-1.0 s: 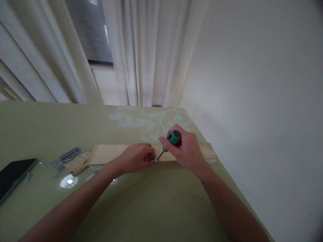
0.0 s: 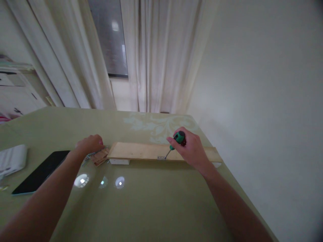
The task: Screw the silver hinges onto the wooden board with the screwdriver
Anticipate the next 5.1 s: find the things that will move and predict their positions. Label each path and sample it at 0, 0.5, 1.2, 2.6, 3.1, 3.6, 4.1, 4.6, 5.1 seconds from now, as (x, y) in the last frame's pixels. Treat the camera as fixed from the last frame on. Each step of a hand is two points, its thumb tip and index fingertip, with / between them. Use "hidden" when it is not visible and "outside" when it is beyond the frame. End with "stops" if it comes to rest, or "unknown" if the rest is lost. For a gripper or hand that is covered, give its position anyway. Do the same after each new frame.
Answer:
green and black screwdriver: (176, 142) (177, 141) (178, 138) (165, 131) (163, 134) stops
left hand: (106, 145)/(101, 146) (156, 141)/(155, 141) (160, 154)/(160, 157) (160, 159)/(157, 157) (159, 159)/(157, 157) (159, 159)/(156, 158) (158, 162)/(155, 158) (158, 161)/(153, 158) (160, 161)/(155, 159)
right hand: (168, 138)/(175, 139) (168, 137)/(176, 140) (170, 135)/(177, 139) (159, 128)/(158, 123) (158, 130)/(157, 127) (159, 132)/(152, 120) stops

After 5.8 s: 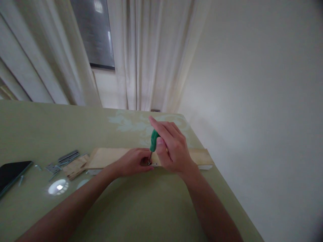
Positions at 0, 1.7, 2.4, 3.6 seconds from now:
right hand: (158, 138)/(148, 120) (151, 141)/(140, 127) (153, 141)/(142, 128) (155, 142)/(142, 127)

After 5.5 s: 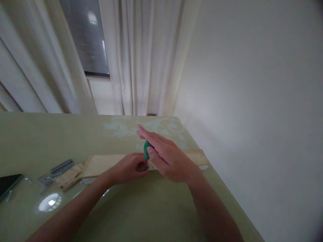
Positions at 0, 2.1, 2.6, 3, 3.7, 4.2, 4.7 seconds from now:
green and black screwdriver: (147, 151) (149, 149) (147, 149) (146, 153) (147, 146) (146, 146) (142, 145)
right hand: (146, 149)/(136, 125) (148, 145)/(135, 131) (147, 145)/(134, 133) (146, 149)/(134, 136) (138, 147)/(137, 136) (139, 146)/(138, 133) (138, 150)/(133, 135)

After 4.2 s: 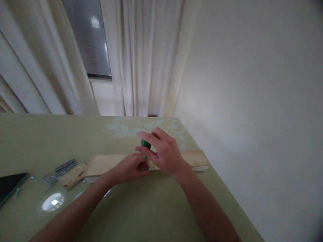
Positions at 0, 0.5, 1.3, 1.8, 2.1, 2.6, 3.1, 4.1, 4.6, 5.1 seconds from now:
green and black screwdriver: (146, 147) (143, 146) (148, 148) (148, 147) (150, 148) (146, 155) (152, 149) stops
right hand: (140, 147)/(138, 134) (138, 150)/(134, 136) (140, 148)/(139, 137) (144, 147)/(135, 134) (143, 148)/(140, 133) (144, 149)/(135, 141) (142, 151)/(142, 138) (145, 151)/(139, 136) (142, 151)/(139, 141) (141, 147)/(141, 136)

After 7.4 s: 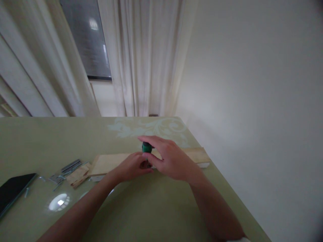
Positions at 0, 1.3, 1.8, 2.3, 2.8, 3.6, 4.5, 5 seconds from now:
green and black screwdriver: (147, 149) (167, 136) (174, 131) (172, 131) (164, 133) (173, 132) (168, 133) (168, 135)
left hand: (152, 168)/(149, 167) (83, 161)/(86, 159) unknown
right hand: (146, 153)/(137, 141) (165, 135)/(169, 119) (170, 129)/(176, 115) (167, 131)/(172, 116) (160, 133)/(164, 119) (167, 133)/(173, 116) (161, 135)/(167, 118) (160, 139)/(164, 122)

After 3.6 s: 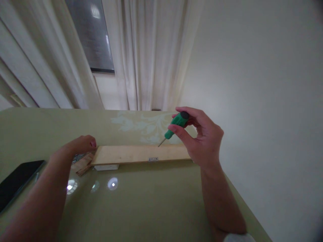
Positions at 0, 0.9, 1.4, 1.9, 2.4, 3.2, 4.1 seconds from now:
green and black screwdriver: (175, 126) (170, 127) (170, 129) (171, 129) (165, 133) (162, 135) (161, 137)
left hand: (91, 149)/(93, 148) (113, 130)/(114, 126) (160, 156)/(160, 158) (157, 156)/(157, 158) (158, 158)/(156, 153) (159, 161)/(158, 156) (157, 162)/(154, 160)
right hand: (169, 127)/(176, 109) (162, 128)/(169, 111) (161, 132)/(167, 116) (162, 132)/(167, 116) (157, 133)/(163, 125) (160, 131)/(152, 118) (153, 132)/(165, 130)

